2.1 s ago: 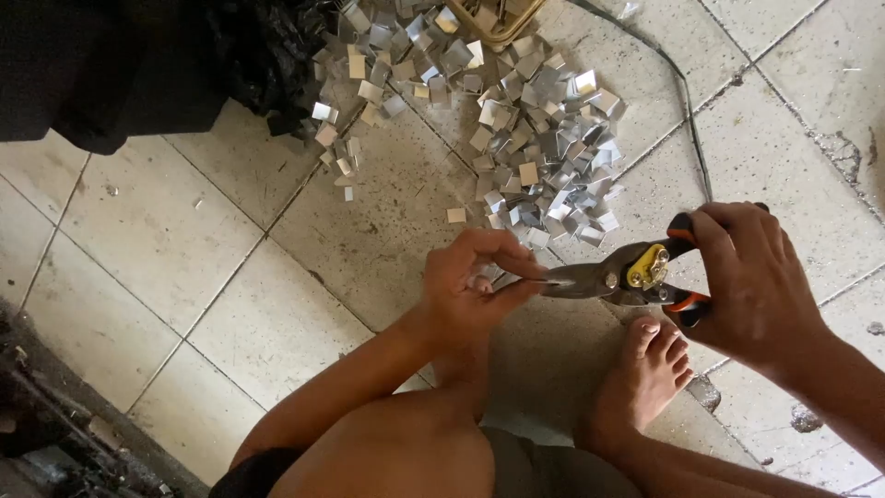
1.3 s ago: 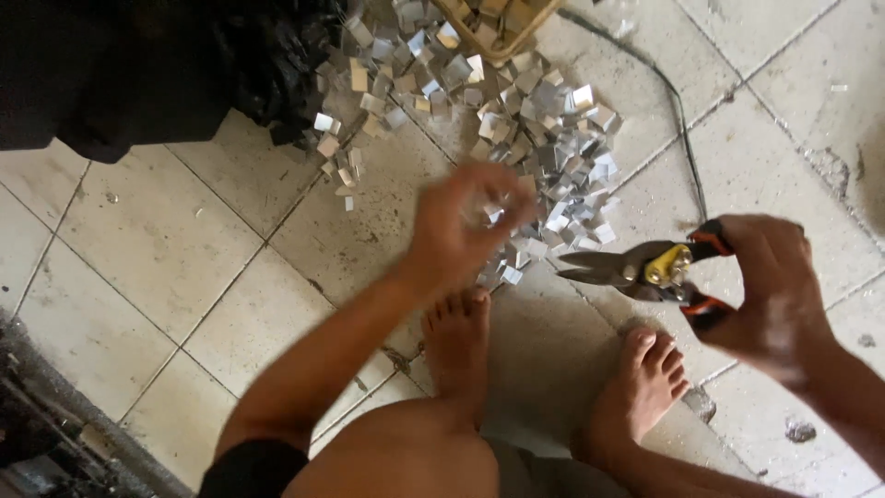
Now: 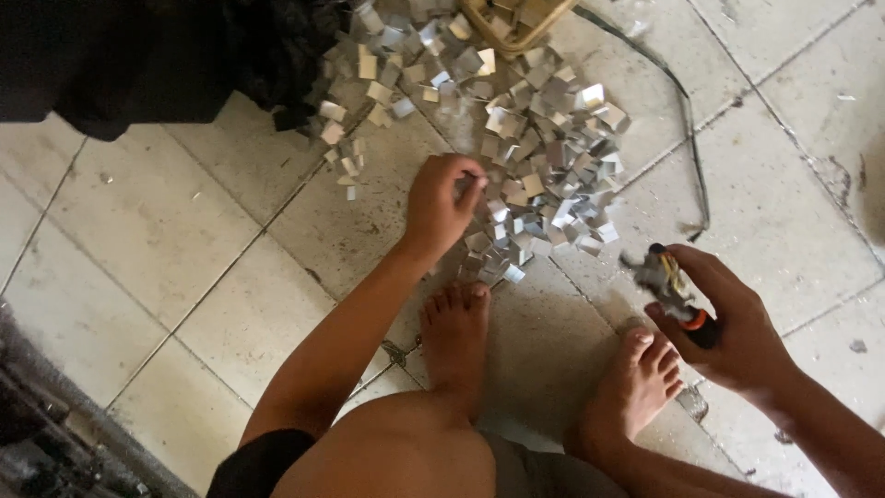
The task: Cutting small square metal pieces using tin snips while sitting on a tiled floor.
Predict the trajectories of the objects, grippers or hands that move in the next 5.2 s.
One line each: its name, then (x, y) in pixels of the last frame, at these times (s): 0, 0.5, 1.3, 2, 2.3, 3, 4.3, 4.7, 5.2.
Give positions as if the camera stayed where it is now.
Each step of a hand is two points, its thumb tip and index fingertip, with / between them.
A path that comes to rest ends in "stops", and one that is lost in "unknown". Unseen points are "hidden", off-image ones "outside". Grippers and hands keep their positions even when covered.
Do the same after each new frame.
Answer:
tin snips with orange-black handles: (668, 284) (690, 254) (665, 284) (658, 283) (658, 288) (663, 289) (674, 298) (676, 297) (677, 247)
small square metal piece: (477, 181) (525, 214) (572, 270) (561, 279) (560, 294) (563, 307) (554, 320) (560, 330) hidden
left hand: (485, 183)/(479, 174) (516, 221)/(519, 205) (555, 267)/(554, 258) (547, 278)/(549, 272) (548, 290)/(550, 287) (551, 310)/(554, 306) (537, 333)/(532, 327) (549, 337)/(544, 334) (516, 182)/(513, 172)
right hand: (657, 319)/(662, 250) (649, 346)/(661, 311) (681, 306)/(701, 232) (689, 305)/(696, 239) (680, 271)/(699, 245) (683, 255)/(714, 226) (701, 312)/(718, 214) (735, 302)/(749, 224) (721, 292)/(730, 231)

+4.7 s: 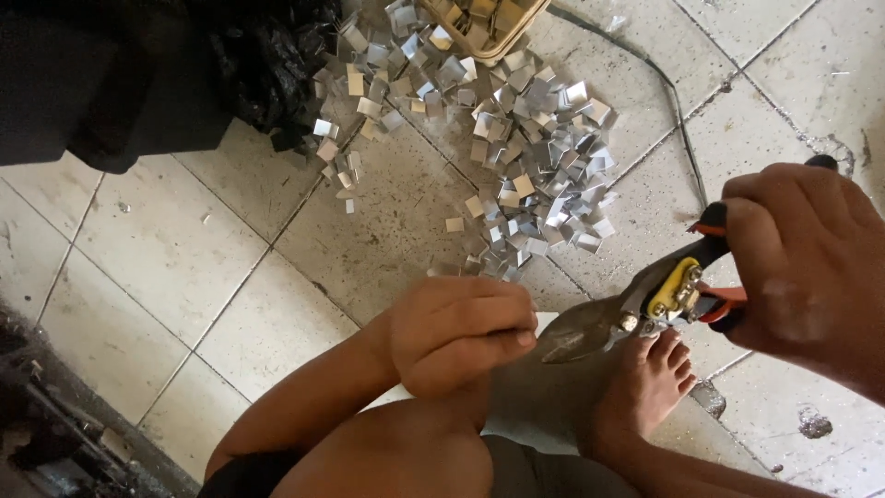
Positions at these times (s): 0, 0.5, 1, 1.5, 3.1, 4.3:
tin snips with orange-black handles: (666, 295) (668, 244) (626, 307) (620, 307) (627, 299) (604, 294)
small square metal piece: hidden hidden (430, 273) (430, 273) (430, 273) (497, 258)
left hand: (526, 342)/(519, 339) (493, 193)/(486, 183) (445, 190)/(447, 184) (473, 246)/(475, 239) unknown
right hand: (727, 296)/(730, 217) (717, 286)/(719, 225) (666, 348)/(668, 303) (654, 351)/(649, 291) (681, 335)/(671, 287) (639, 342)/(628, 276)

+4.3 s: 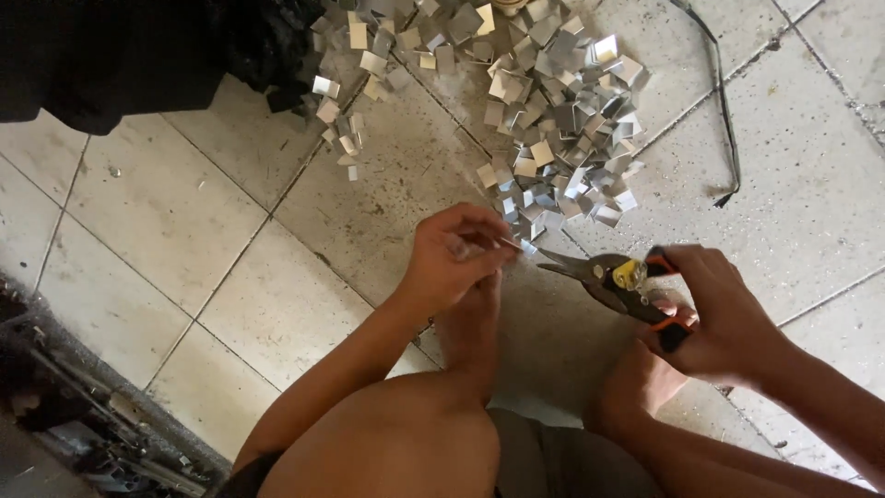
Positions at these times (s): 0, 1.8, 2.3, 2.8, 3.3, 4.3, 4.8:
tin snips with orange-black handles: (622, 282) (625, 306) (618, 305) (615, 284) (633, 286) (627, 299) (615, 307)
small square metal piece: hidden hidden (470, 249) (517, 258) (547, 275) hidden hidden
right hand: (655, 335)/(650, 264) (672, 350)/(660, 313) (667, 352)/(657, 312) (655, 332)/(649, 276) (638, 324)/(671, 254) (673, 343)/(661, 291) (658, 356)/(650, 308)

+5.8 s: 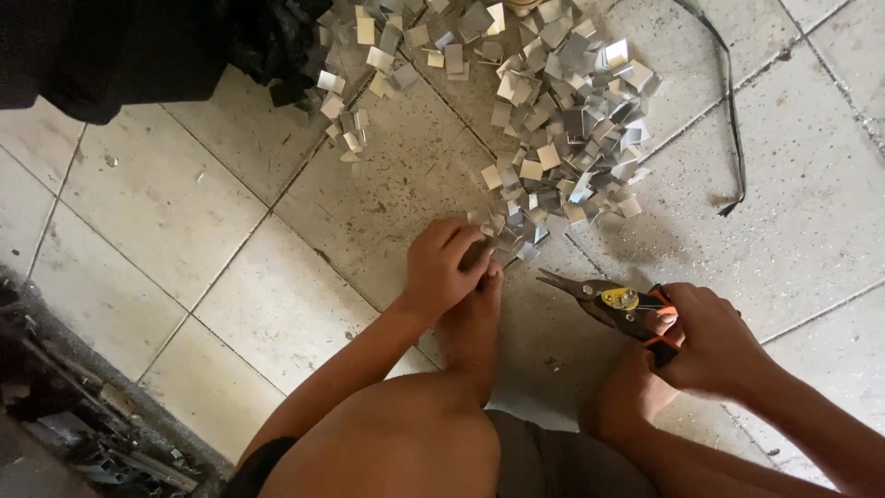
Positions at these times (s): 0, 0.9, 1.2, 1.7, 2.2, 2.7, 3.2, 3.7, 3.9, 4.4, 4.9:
tin snips with orange-black handles: (618, 303) (625, 293) (633, 284) (641, 288) (659, 288) (659, 276) (647, 257) (650, 267) (653, 269) (680, 262) (701, 275)
small square metal piece: (489, 246) (519, 260) (527, 266) (554, 273) (545, 288) (539, 286) (544, 264) (558, 255) (560, 256) (552, 210) (571, 256)
left hand: (486, 250)/(480, 237) (503, 266)/(511, 252) (522, 278)/(523, 261) (538, 275)/(535, 262) (531, 291)/(532, 276) (533, 288)/(529, 277) (531, 274)/(530, 268) (551, 264)/(542, 257) (555, 267)/(548, 260) (546, 228)/(539, 219) (568, 267)/(570, 258)
right hand: (659, 357)/(655, 304) (671, 338)/(661, 283) (673, 335)/(673, 270) (673, 332)/(677, 266) (712, 316)/(716, 263) (712, 288)/(717, 220) (711, 291)/(690, 230) (690, 315)/(679, 249) (690, 322)/(679, 252) (671, 329)/(684, 309) (715, 324)/(733, 244)

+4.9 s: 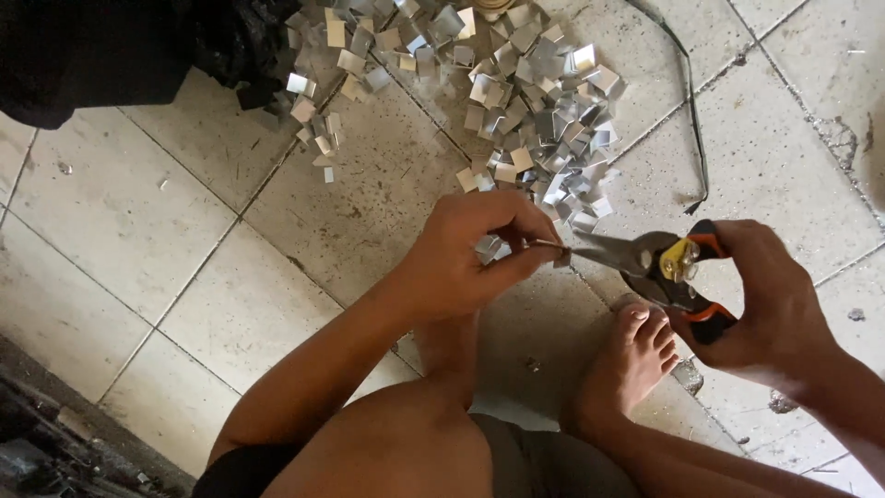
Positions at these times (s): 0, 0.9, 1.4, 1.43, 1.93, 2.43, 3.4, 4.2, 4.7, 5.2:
tin snips with orange-black handles: (669, 267) (666, 285) (681, 282) (684, 275) (667, 279) (665, 280) (628, 305) (610, 314) (620, 313) (598, 287)
small square metal piece: (552, 249) (546, 285) (551, 306) (545, 296) (531, 274) (537, 291) hidden hidden hidden hidden
small square metal piece: (460, 200) (460, 200) (460, 200) (460, 200) (460, 200) (460, 200) (460, 200) (446, 192) (508, 222) (515, 227)
left hand: (549, 260)/(551, 251) (535, 287)/(538, 274) (537, 301)/(537, 296) (533, 298)/(530, 289) (530, 286)/(524, 275) (528, 293)/(526, 285) unknown
right hand: (684, 314)/(697, 236) (696, 316)/(711, 246) (715, 288)/(723, 253) (722, 288)/(726, 249) (699, 313)/(706, 223) (701, 314)/(702, 238) (651, 349)/(651, 295) (622, 347)/(615, 301) (617, 337)/(612, 299) (608, 319)/(607, 286)

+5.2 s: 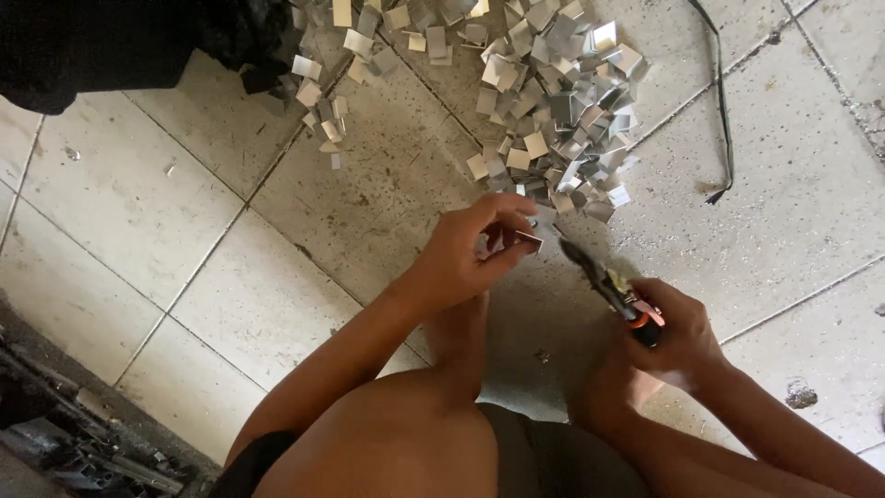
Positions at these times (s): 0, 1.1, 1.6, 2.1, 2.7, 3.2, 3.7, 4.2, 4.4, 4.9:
tin snips with orange-black handles: (614, 290) (615, 278) (625, 270) (629, 272) (644, 258) (580, 315) (578, 303) (580, 297) stops
small square metal piece: (528, 241) (540, 261) (537, 272) (553, 284) (551, 273) hidden hidden hidden hidden hidden
small square metal piece: hidden hidden hidden hidden hidden hidden (444, 214) (507, 239) (500, 243) (486, 242)
left hand: (530, 251)/(537, 208) (522, 264)/(522, 255) (525, 270)/(516, 260) (533, 286)/(526, 273) (537, 269)/(536, 258) (480, 21)/outside (445, 223)/(446, 209) (493, 239)/(515, 221) (501, 248)/(514, 213) (494, 244)/(496, 238)
right hand: (624, 324)/(624, 290) (644, 306)/(657, 263) (648, 280)/(664, 235) (643, 260)/(667, 238) (655, 236)/(687, 224) (629, 339)/(607, 294) (619, 343)/(602, 284) (600, 335)/(603, 279) (595, 330)/(605, 273) (591, 335)/(605, 277)

